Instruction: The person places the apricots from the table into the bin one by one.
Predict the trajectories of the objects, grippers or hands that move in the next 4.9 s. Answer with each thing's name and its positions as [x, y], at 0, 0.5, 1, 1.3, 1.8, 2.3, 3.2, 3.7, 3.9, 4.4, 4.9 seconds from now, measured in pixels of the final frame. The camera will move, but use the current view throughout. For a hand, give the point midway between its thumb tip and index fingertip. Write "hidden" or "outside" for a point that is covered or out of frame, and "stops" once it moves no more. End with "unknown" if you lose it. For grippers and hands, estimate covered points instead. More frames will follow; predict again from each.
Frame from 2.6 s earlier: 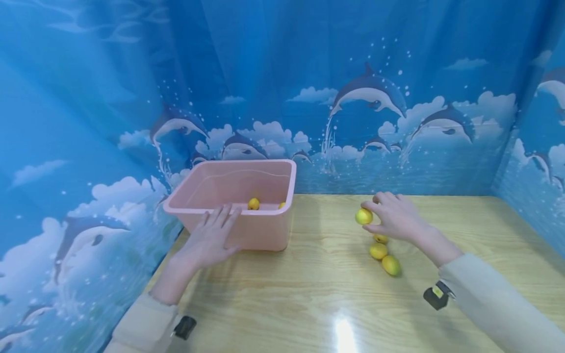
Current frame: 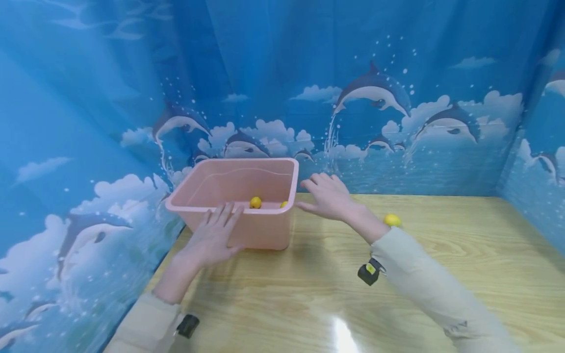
yellow apricot: [393, 222] [393, 222] [393, 222] [393, 222] [393, 222] [393, 223] [397, 213] [369, 205] [354, 202] [317, 189] [285, 185]
right hand: [298, 196] [346, 200] [382, 205] [390, 210] [393, 217] [393, 224] [395, 215] [367, 207] [352, 204] [314, 192] [283, 187]

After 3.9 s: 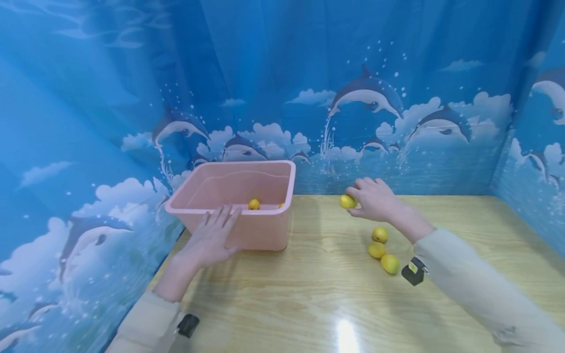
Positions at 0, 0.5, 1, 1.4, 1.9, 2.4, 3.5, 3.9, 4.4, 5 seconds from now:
yellow apricot: [348, 201] [311, 189] [281, 185] [266, 190] [264, 192] hidden hidden hidden hidden hidden
right hand: [347, 204] [310, 192] [280, 188] [264, 192] [263, 195] [270, 190] [336, 210] [360, 218] [376, 227] [381, 234]

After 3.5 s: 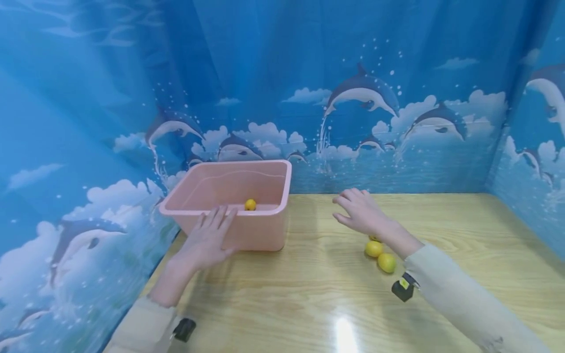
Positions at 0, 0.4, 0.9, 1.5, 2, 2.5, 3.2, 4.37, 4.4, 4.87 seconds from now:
yellow apricot: [375, 237] [375, 237] [375, 237] [377, 233] [379, 231] [374, 220] [345, 201] [287, 185] [285, 185] [269, 189]
right hand: [333, 210] [356, 217] [372, 226] [378, 233] [378, 231] [374, 221] [345, 202] [288, 187] [287, 187] [271, 190]

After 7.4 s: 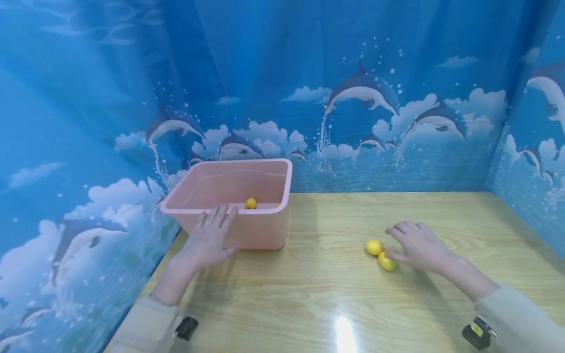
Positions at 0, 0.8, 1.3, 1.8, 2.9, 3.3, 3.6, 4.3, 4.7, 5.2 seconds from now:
yellow apricot: [387, 261] [387, 262] [388, 263] [382, 247] [340, 211] [321, 202] [308, 195] [283, 189] [269, 191] [264, 195]
right hand: [386, 244] [387, 264] [387, 264] [383, 250] [340, 214] [322, 206] [308, 199] [282, 192] [270, 195] [264, 195]

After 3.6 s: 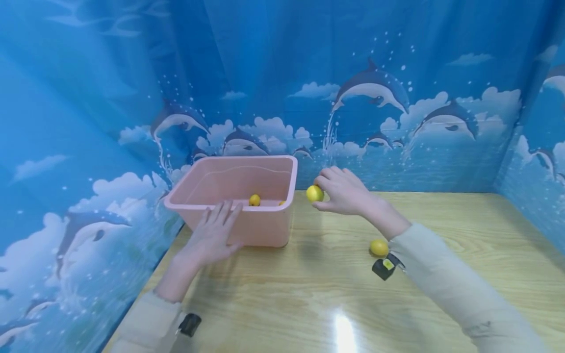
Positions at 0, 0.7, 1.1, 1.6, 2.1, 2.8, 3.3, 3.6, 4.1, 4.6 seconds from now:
yellow apricot: [315, 194] [290, 188] [275, 189] [269, 193] hidden hidden hidden hidden hidden hidden
right hand: [314, 197] [287, 190] [275, 192] [269, 192] [282, 191] [331, 205] [359, 217] [370, 225] [378, 236] [380, 249]

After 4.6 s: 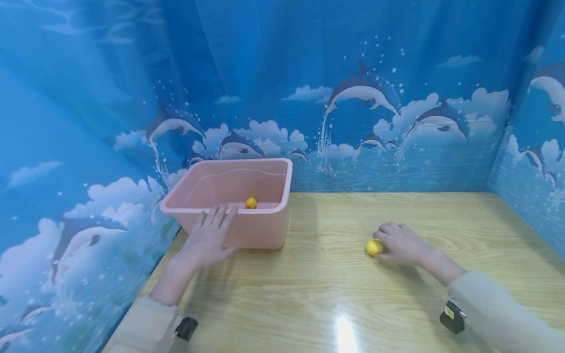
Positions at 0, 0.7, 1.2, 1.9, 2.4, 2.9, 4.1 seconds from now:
yellow apricot: [374, 248] [376, 247] [369, 237] [349, 219] [326, 208] [307, 199] [266, 189]
right hand: [375, 249] [375, 250] [368, 240] [348, 223] [326, 213] [306, 204] [266, 192]

